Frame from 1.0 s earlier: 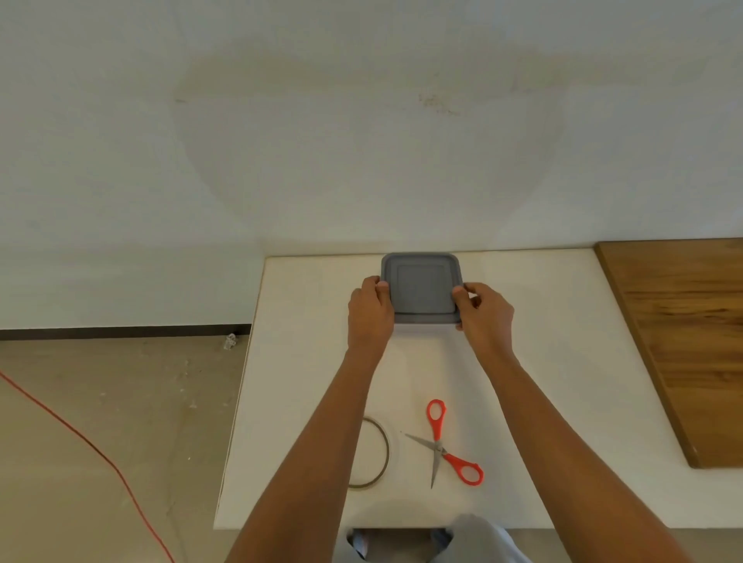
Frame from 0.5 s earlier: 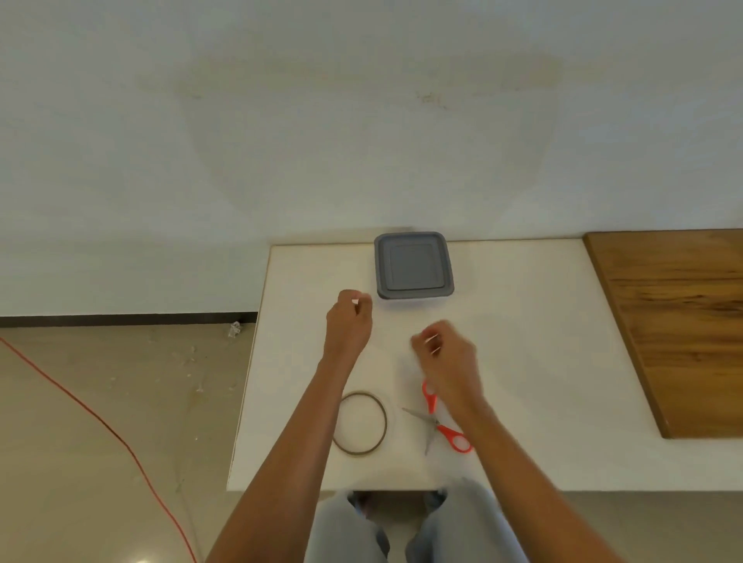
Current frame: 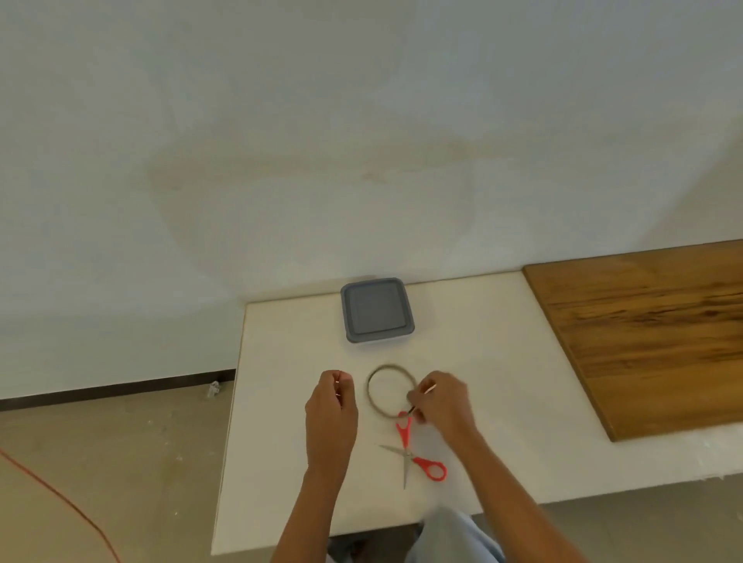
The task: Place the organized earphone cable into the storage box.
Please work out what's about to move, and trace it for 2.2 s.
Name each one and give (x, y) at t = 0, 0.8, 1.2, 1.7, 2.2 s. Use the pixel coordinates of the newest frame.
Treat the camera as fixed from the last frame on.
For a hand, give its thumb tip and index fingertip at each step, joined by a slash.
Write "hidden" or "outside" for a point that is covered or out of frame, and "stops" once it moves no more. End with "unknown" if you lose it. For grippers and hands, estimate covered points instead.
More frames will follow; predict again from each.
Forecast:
thin brown tape roll: (391, 391) (442, 309) stops
red-handled scissors: (407, 455) (407, 455) (411, 456) (407, 425) (481, 344)
left hand: (352, 377)/(354, 386) (375, 409)/(371, 406) (374, 458)/(365, 432) (386, 451)/(367, 429) (389, 433)/(387, 425)
right hand: (419, 395)/(424, 395) (411, 402)/(407, 384) (409, 467)/(393, 418) (412, 446)/(418, 405) (478, 357)/(490, 359)

